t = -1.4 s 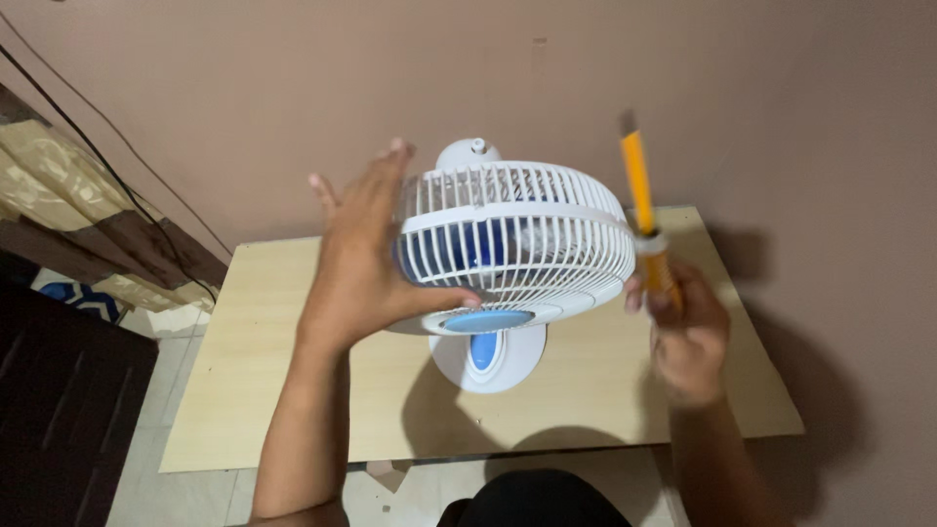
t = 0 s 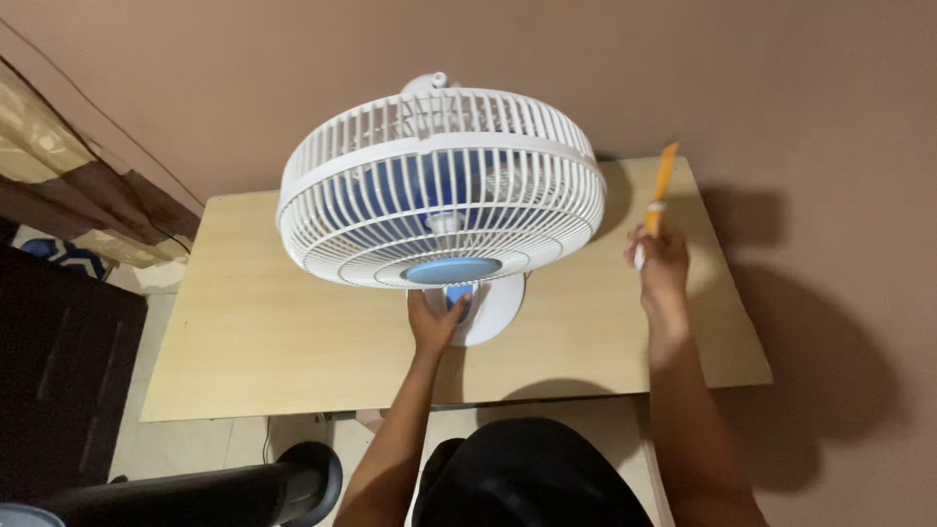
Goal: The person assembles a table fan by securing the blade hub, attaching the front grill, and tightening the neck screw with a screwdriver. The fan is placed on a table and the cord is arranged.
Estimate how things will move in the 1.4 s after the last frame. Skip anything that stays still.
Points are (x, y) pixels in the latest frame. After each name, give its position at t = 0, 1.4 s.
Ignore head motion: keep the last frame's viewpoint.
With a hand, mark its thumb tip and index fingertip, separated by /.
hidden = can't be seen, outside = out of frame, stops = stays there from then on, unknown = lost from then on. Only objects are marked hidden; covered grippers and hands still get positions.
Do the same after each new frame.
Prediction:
white and blue table fan: (442, 208) (322, 281)
orange and white screwdriver: (654, 212) (628, 272)
left hand: (466, 299)/(430, 274) (457, 257)/(431, 251)
right hand: (645, 234)/(647, 231) (554, 276)/(541, 239)

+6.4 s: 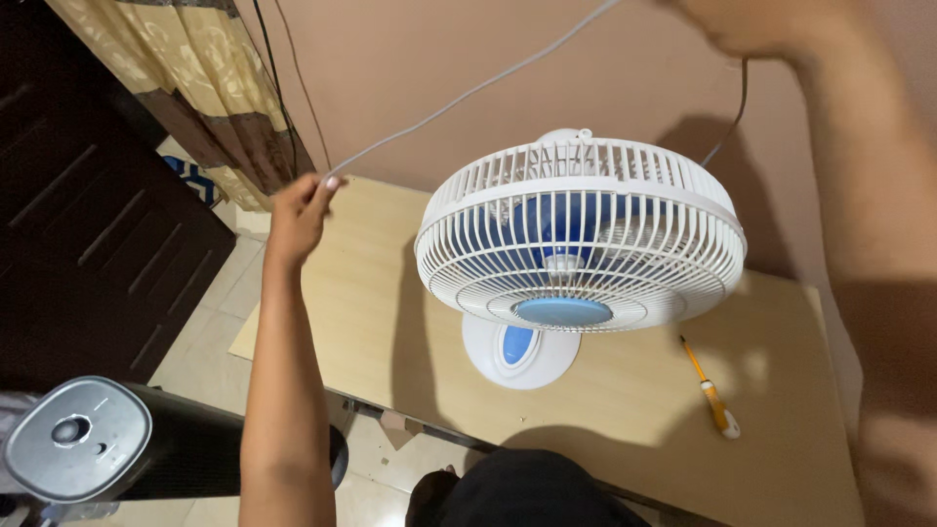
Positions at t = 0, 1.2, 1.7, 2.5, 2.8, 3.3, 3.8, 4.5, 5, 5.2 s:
white and blue table fan: (568, 252) (568, 252) (568, 252) (565, 259) (575, 258) (594, 257) (589, 255) (582, 247) (561, 247) (561, 247)
grey power cord with plug: (468, 94) (380, 295) (407, 310) (415, 334) stops
left hand: (335, 178)/(341, 188) (330, 322)/(338, 315) (382, 320)/(382, 322) (418, 300)/(405, 229) (453, 274)/(444, 196) (469, 243)/(467, 187) (464, 235)/(468, 183) (447, 254)/(450, 183) (428, 320)/(433, 293) (451, 360)/(441, 337)

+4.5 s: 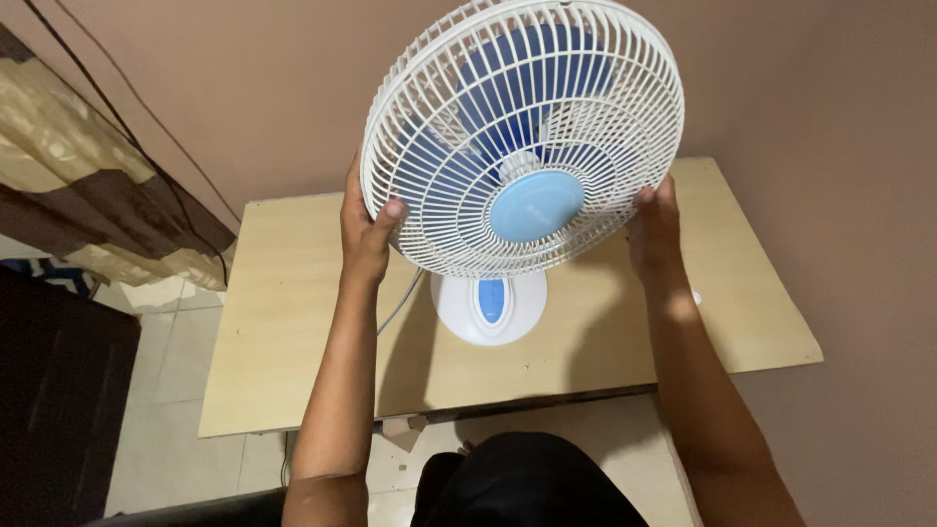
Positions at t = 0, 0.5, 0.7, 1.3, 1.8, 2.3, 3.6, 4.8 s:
white and blue table fan: (517, 164) (497, 177) (497, 177) (500, 175) (506, 170) (495, 168) (495, 168) (481, 171)
orange and white screwdriver: (695, 296) (695, 296) (695, 296) (695, 296) (695, 296) (695, 296) (653, 272) (685, 303)
left hand: (398, 204)/(372, 143) (399, 293)/(393, 271) (435, 325)/(417, 311) (481, 309)/(445, 295) (495, 310)/(463, 294) (548, 337)/(514, 306) (554, 348)/(558, 339) (521, 218)/(505, 204)
right hand: (651, 193)/(639, 155) (584, 279)/(599, 247) (527, 326)/(555, 294) (475, 317)/(507, 279) (474, 313)/(506, 275) (530, 302)/(522, 294) (649, 292)/(669, 260) (694, 320)/(685, 313)

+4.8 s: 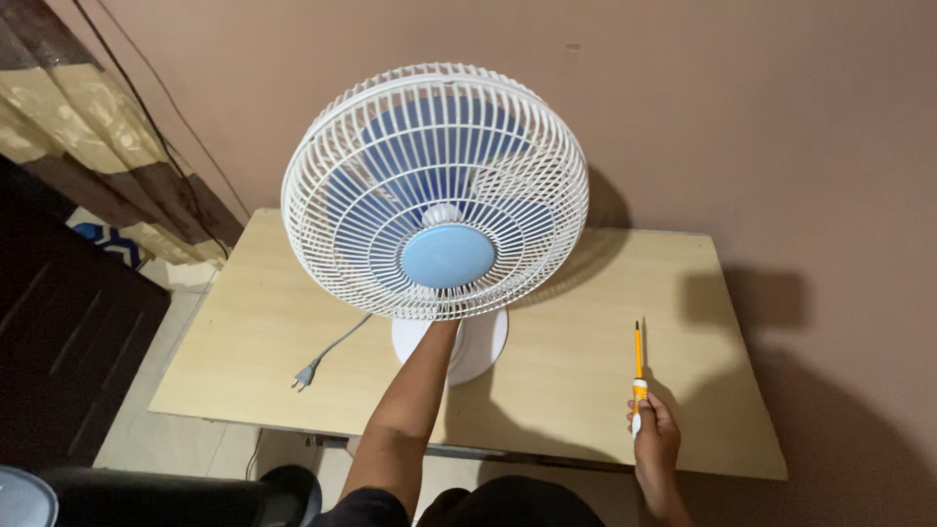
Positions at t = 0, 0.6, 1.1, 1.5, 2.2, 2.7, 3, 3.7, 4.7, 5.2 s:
white and blue table fan: (438, 214) (417, 215) (400, 216) (384, 211) (392, 211) (391, 218) (379, 215) stops
orange and white screwdriver: (640, 381) (636, 393) (597, 387) (558, 390) (485, 330) (473, 321) (460, 323) (464, 311) (457, 308) (456, 303)
left hand: (486, 263)/(474, 248) (462, 263)/(450, 248) (436, 259)/(423, 244) (416, 261)/(401, 248) (457, 307)/(476, 300) (458, 304)/(469, 294) (447, 304)/(458, 293) (450, 303)/(459, 291) (442, 297)/(453, 285) (445, 303)/(452, 289)
right hand: (643, 400)/(640, 390) (638, 413)/(634, 401) (602, 408)/(600, 396) (570, 412)/(562, 398) (503, 353)/(484, 337) (490, 339)/(472, 325) (478, 340)/(459, 329) (482, 336)/(461, 324) (477, 330)/(454, 320) (475, 327)/(454, 318)

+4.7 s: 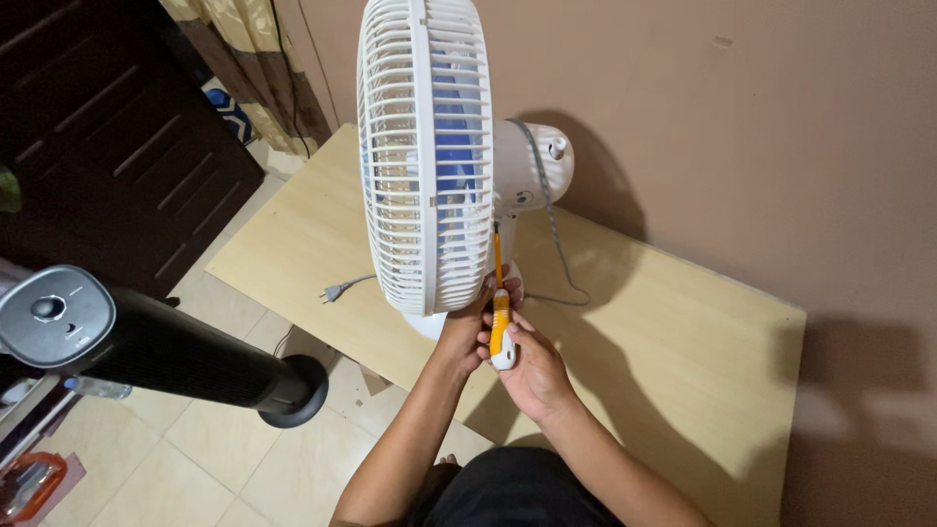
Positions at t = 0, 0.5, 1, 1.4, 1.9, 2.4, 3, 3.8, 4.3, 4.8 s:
left hand: (490, 278)/(506, 269) (491, 284)/(503, 271) (463, 317)/(411, 300) (466, 309)/(362, 253) (468, 304)/(368, 246) (469, 309)/(368, 251) (488, 298)/(376, 279) (486, 301)/(376, 271) stops
right hand: (514, 324)/(494, 304) (513, 320)/(495, 303) (510, 309)/(490, 302) (523, 293)/(499, 298) (506, 301)/(496, 315) (496, 308)/(487, 322) (520, 301)/(497, 307) (506, 324)/(481, 327) (499, 313)/(484, 323) (498, 335)/(476, 326)

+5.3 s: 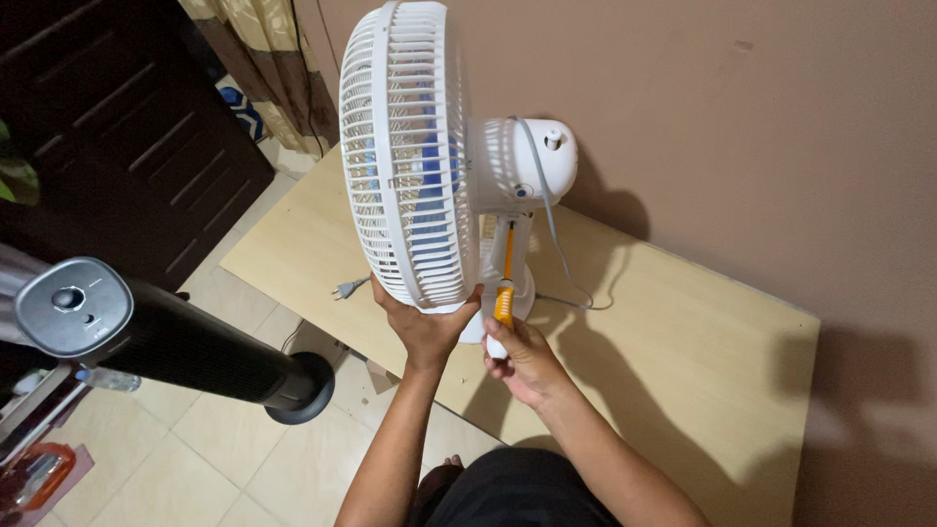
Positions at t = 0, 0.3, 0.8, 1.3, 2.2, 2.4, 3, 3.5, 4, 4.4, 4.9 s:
white and blue table fan: (442, 167) (438, 169) (430, 175) (436, 168) (460, 162) (447, 162) (419, 177) stops
left hand: (481, 292)/(383, 261) (479, 290)/(380, 267) (481, 292)/(382, 271) (480, 293)/(376, 268) (488, 288)/(374, 256) (474, 286)/(369, 251) (458, 287)/(374, 272) stops
right hand: (491, 321)/(490, 326) (509, 312)/(492, 322) (513, 326)/(486, 314) (493, 326)/(495, 323) (492, 317)/(492, 320) (491, 318)/(491, 321) (496, 316)/(487, 314) (494, 317)/(486, 314) (498, 315)/(489, 314) (495, 316)/(500, 312) (507, 306)/(494, 307)

